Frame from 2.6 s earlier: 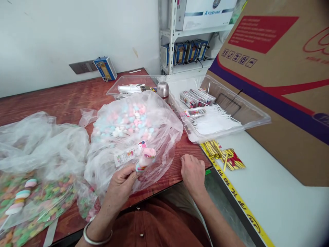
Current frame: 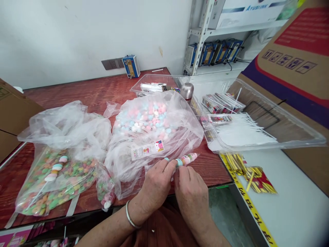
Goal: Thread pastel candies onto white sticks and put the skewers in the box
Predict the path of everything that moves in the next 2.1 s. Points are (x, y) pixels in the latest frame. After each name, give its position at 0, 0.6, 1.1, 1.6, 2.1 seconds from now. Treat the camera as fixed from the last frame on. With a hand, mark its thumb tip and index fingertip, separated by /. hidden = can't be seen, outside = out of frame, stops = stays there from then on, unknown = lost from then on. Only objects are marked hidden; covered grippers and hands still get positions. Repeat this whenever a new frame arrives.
wrapped pastel candy skewer: (184, 161) (185, 152) (181, 144) (184, 144) (177, 154)
gold twist tie: hidden (172, 159) (174, 159) (177, 164) (180, 170)
left hand: (171, 169)/(178, 164) (173, 160)/(175, 159) (174, 156)/(176, 157) (176, 156)/(182, 154) (170, 165)/(182, 165)
right hand: (182, 172)/(178, 177) (177, 163)/(175, 168) (177, 158)/(176, 161) (179, 158)/(179, 166) (179, 169)/(182, 178)

